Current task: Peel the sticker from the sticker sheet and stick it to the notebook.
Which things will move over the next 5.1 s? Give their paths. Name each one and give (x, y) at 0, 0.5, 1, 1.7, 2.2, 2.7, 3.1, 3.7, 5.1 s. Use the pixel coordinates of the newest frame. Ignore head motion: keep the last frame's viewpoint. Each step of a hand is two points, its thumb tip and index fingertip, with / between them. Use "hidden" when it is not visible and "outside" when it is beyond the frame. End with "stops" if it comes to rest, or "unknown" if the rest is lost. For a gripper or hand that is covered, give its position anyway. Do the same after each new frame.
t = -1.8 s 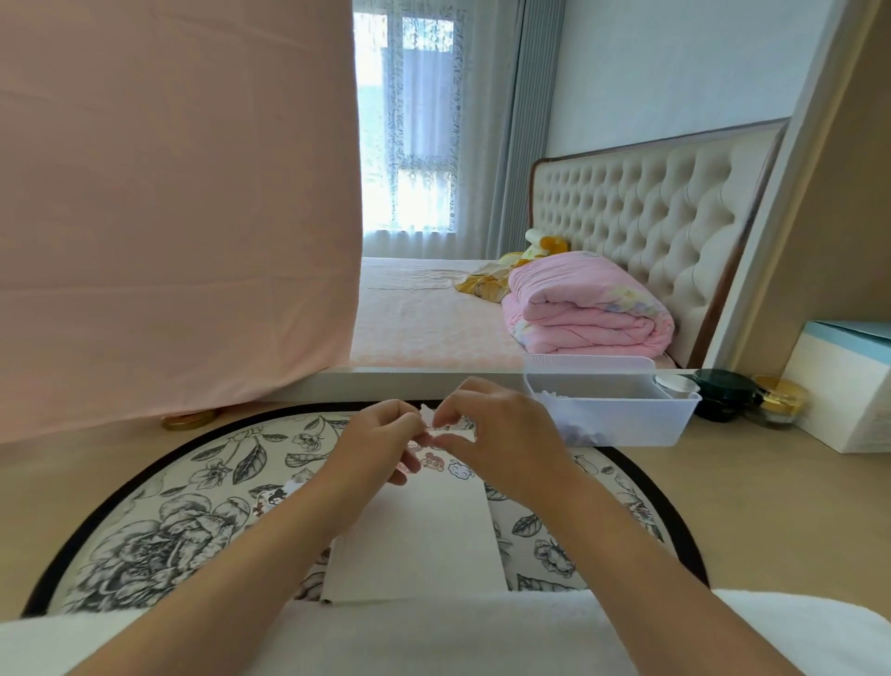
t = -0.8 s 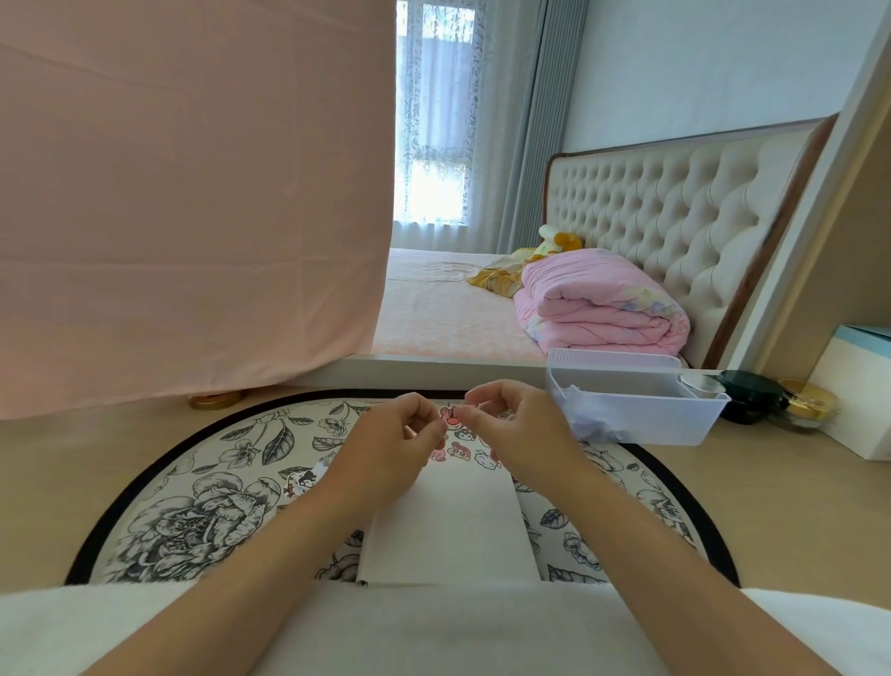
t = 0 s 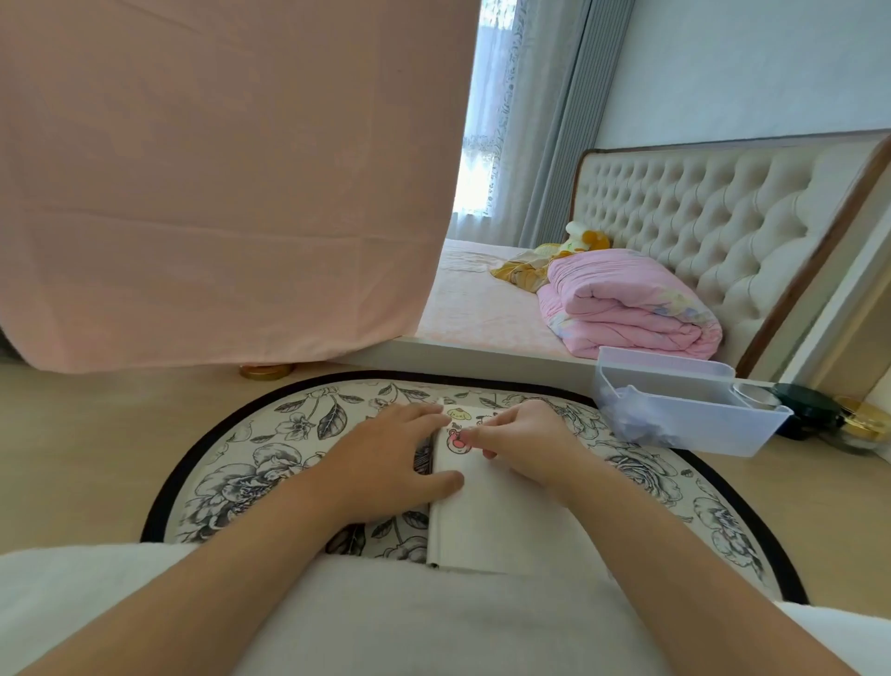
left hand: (463, 472)/(456, 403) (461, 471)/(455, 402) (457, 467)/(464, 455) (452, 465)/(456, 461) (453, 469)/(449, 462) (459, 468)/(462, 453) (452, 468)/(461, 448) (387, 424)/(401, 411) (406, 408)/(410, 410)
right hand: (456, 433)/(478, 451) (452, 441)/(464, 451) (454, 440)/(472, 446) (491, 476)/(470, 459) (486, 478)/(472, 462) (483, 479)/(464, 450) (487, 479)/(463, 460) (454, 440)/(432, 420) (408, 407)/(410, 405)

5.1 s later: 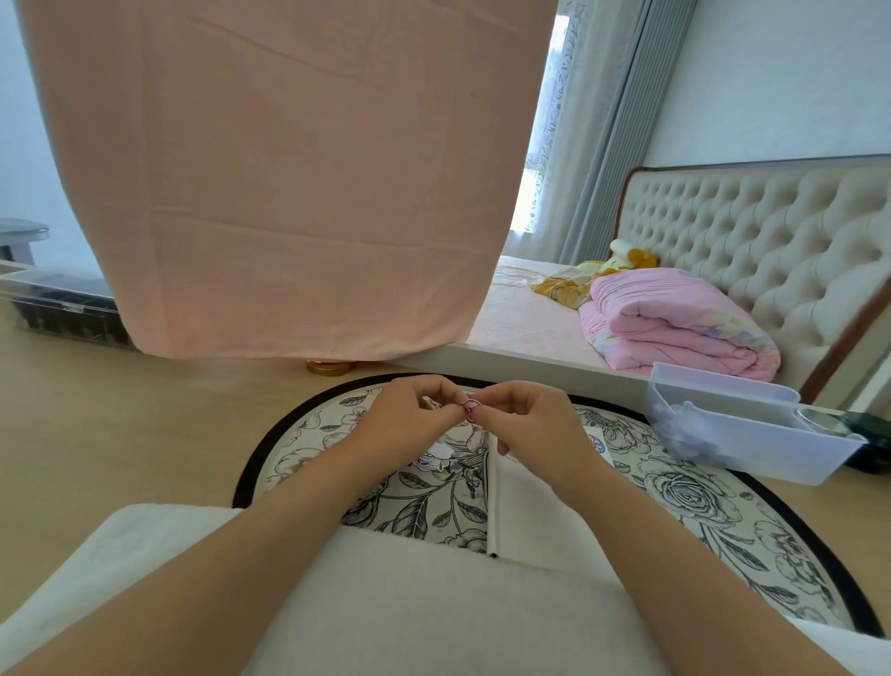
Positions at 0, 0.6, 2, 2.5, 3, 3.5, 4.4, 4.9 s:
pink cartoon sticker: (472, 410) (503, 428) (492, 420) (502, 420) stops
left hand: (466, 406)/(471, 409) (498, 418)/(503, 401) (495, 417)/(500, 426) (507, 415)/(512, 423) (509, 419)/(513, 428) (507, 416)/(512, 425) (507, 423)/(511, 428) (506, 423)/(509, 434)
right hand: (470, 406)/(471, 404) (509, 441)/(506, 422) (511, 427)/(514, 434) (514, 422)/(508, 436) (516, 423)/(511, 438) (518, 419)/(512, 434) (515, 426)/(521, 439) (517, 427)/(510, 443)

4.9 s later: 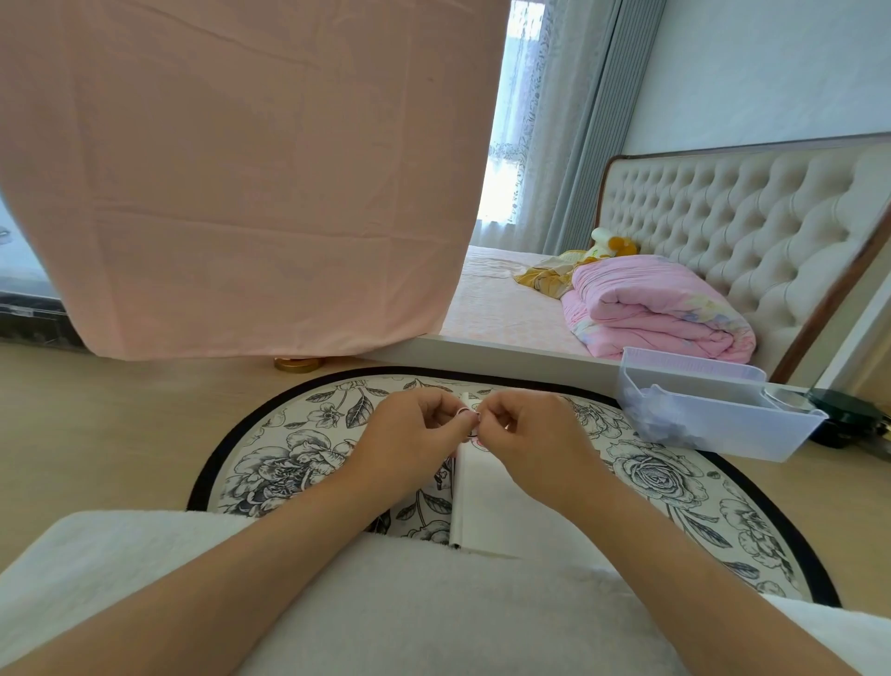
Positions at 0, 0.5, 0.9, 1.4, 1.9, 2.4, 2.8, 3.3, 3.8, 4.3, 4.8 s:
pink cartoon sticker: (468, 415) (467, 416) (470, 418) (475, 408) (478, 407) (547, 392) (618, 386) (591, 391) (539, 393) (508, 402) (516, 418)
left hand: (471, 413)/(473, 424) (470, 410)/(473, 423) (478, 411)/(470, 414) (478, 408)/(481, 417) (475, 402)/(478, 412) (538, 389)/(537, 399) (606, 389)/(597, 401) (567, 396)/(577, 405) (528, 394)/(532, 403) (494, 409)/(496, 420) (507, 419)/(504, 431)
right hand: (482, 416)/(474, 433) (482, 408)/(478, 425) (488, 414)/(478, 432) (485, 404)/(479, 419) (484, 401)/(480, 412) (549, 387)/(547, 395) (670, 363)/(670, 371) (613, 391)/(613, 377) (535, 395)/(543, 400) (517, 404)/(516, 416) (518, 407)/(526, 418)

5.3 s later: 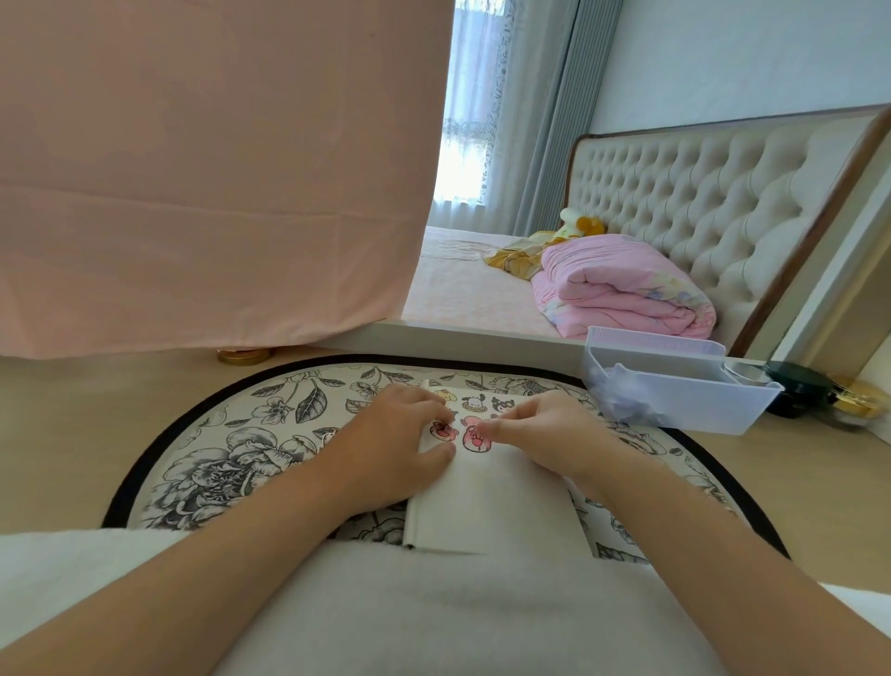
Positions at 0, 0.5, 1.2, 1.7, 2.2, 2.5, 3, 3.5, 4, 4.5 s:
left hand: (456, 440)/(459, 408) (456, 437)/(459, 405) (450, 455)/(477, 451) (475, 464)/(490, 417) (467, 473)/(471, 465) (463, 469)/(480, 454) (465, 459)/(477, 454) (424, 415)/(439, 389) (351, 435)/(362, 420) (348, 433)/(365, 414)
right hand: (469, 426)/(487, 442) (468, 429)/(486, 446) (501, 445)/(474, 417) (513, 468)/(487, 453) (512, 468)/(489, 448) (512, 483)/(482, 472) (510, 483)/(486, 476) (490, 456)/(463, 434) (359, 430)/(360, 416) (377, 408)/(372, 425)

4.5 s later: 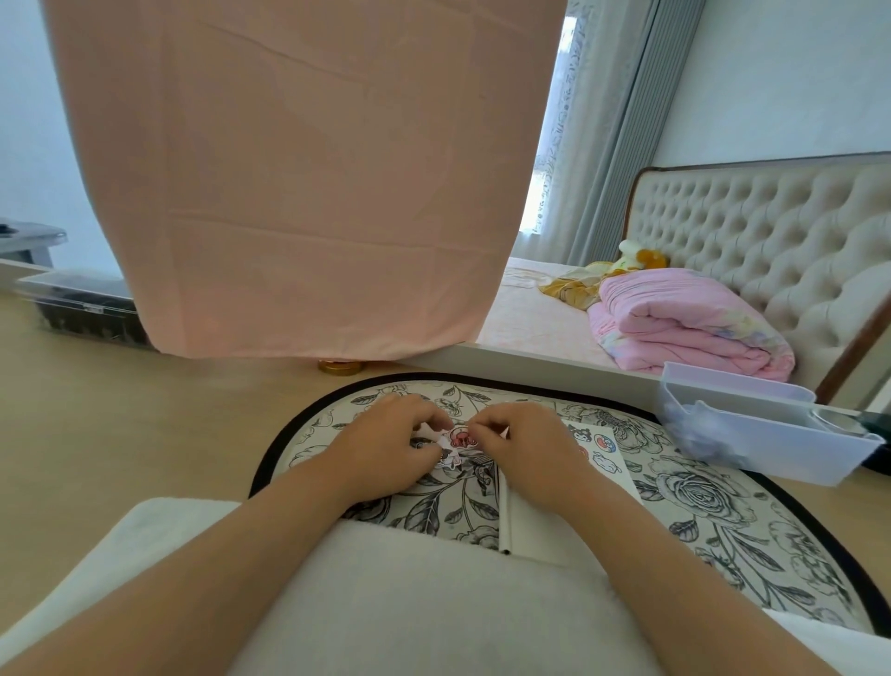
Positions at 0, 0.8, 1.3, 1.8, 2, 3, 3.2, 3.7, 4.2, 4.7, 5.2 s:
pink cartoon sticker: (461, 438) (479, 415) (517, 427) (592, 419) (582, 426) (568, 428) (562, 428) (564, 430) (566, 429) (577, 424) (572, 421)
left hand: (441, 443)/(456, 428) (475, 413)/(473, 403) (527, 423)/(524, 428) (595, 414)/(597, 424) (577, 422)/(583, 434) (567, 424)/(573, 435) (563, 423)/(569, 432) (565, 425)/(570, 434) (567, 422)/(571, 427) (571, 417)/(576, 426) (566, 415)/(568, 429)
right hand: (469, 423)/(463, 438) (484, 415)/(482, 417) (532, 418)/(530, 422) (601, 414)/(597, 420) (585, 422)/(586, 427) (573, 422)/(571, 439) (575, 421)/(569, 435) (573, 422)/(572, 437) (578, 424)/(571, 440) (577, 417)/(573, 433) (579, 414)/(573, 428)

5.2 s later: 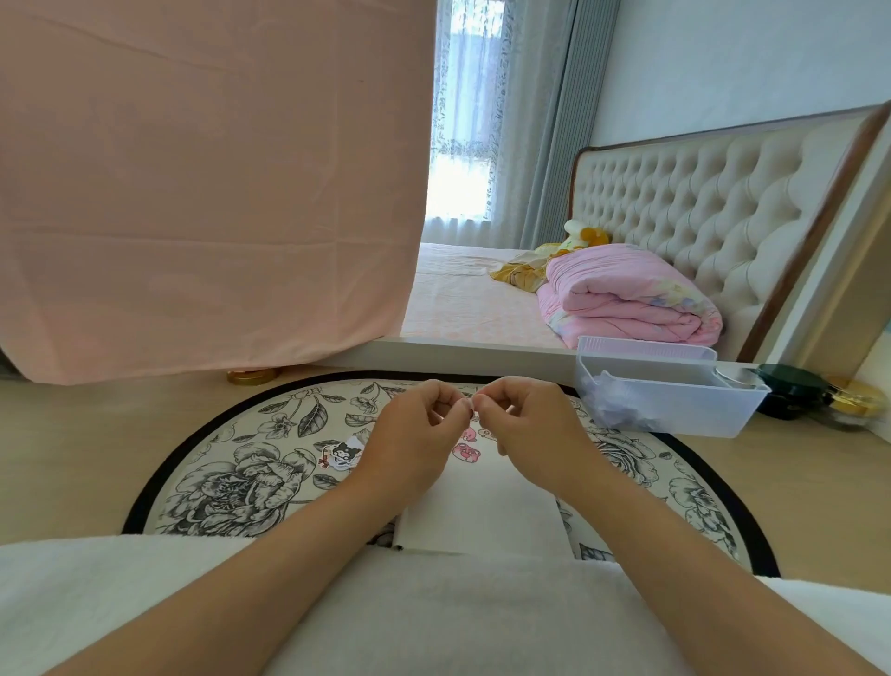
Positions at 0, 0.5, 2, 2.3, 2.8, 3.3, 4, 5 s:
pink cartoon sticker: (471, 406) (492, 382) (471, 396) (471, 388) (473, 402) (483, 407) (493, 451) (497, 453)
left hand: (465, 400)/(468, 415) (487, 383)/(489, 398) (463, 400)/(465, 410) (466, 381)/(479, 393) (466, 405)/(463, 416) (469, 407)/(475, 414) (472, 440)/(480, 427) (470, 449)/(498, 451)
right hand: (478, 398)/(471, 413) (494, 379)/(492, 386) (474, 404)/(477, 403) (477, 382)/(482, 385) (488, 389)/(488, 381) (485, 402)/(494, 408) (488, 448)/(526, 452) (526, 467)/(492, 445)

